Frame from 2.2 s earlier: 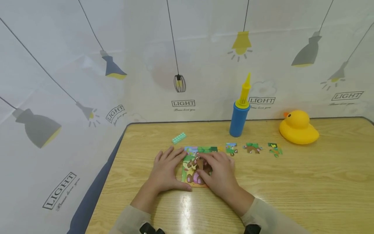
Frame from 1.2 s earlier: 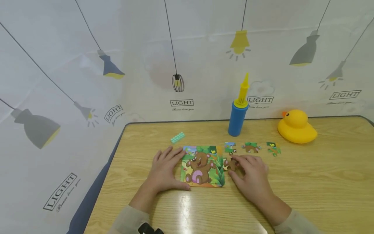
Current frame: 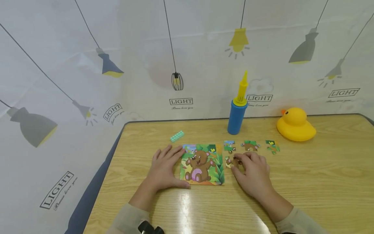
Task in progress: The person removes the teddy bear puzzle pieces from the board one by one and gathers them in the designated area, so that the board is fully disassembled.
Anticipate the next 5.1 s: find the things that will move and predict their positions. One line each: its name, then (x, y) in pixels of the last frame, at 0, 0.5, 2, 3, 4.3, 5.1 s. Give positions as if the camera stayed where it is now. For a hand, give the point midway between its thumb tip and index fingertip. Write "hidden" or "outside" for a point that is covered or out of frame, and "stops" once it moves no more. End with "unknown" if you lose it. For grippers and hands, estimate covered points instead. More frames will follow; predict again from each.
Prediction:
right hand: (232, 159) (231, 157) (197, 160) (197, 163) (197, 160) (200, 161)

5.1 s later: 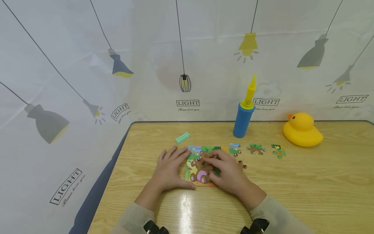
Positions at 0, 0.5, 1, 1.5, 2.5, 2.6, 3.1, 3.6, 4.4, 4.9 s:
brown bear torso puzzle piece: (206, 164) (207, 164) (216, 168) (236, 171) (260, 168) stops
right hand: (206, 162) (207, 161) (218, 168) (237, 173) (259, 170) (259, 169) (259, 168) (260, 164) (220, 163) (219, 163)

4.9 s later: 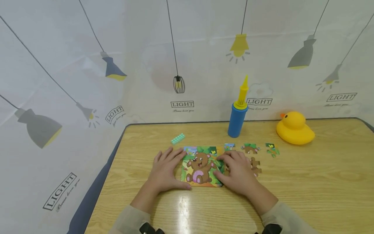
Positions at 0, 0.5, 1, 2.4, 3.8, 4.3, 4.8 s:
puzzle piece with bear paw and green leaves: (217, 166) (217, 166) (218, 166) (216, 164) (258, 165) (277, 168) (276, 169)
right hand: (214, 163) (215, 164) (215, 164) (214, 161) (257, 162) (275, 164) (274, 165)

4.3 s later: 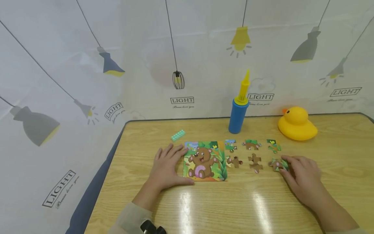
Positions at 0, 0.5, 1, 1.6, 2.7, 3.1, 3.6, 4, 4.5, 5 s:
right hand: (276, 161) (275, 161) (275, 160) (270, 157) (203, 161) (191, 163) (191, 165) stops

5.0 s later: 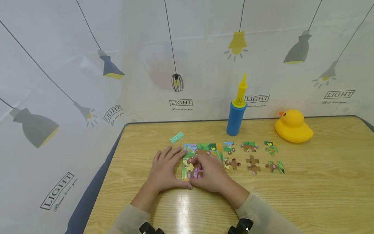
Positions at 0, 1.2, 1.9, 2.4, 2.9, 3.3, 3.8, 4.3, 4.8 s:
corner puzzle piece with bear foot: (190, 174) (190, 173) (190, 173) (190, 173) (212, 176) (233, 182) (235, 185) stops
right hand: (190, 169) (190, 169) (189, 169) (190, 168) (209, 172) (229, 179) (232, 181) (230, 184) (230, 185)

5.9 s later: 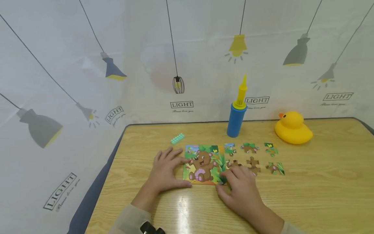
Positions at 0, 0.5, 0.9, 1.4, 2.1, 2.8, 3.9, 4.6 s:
right hand: (217, 178) (207, 172) (205, 171) (204, 174) (204, 173) (205, 174) (202, 172) (204, 175)

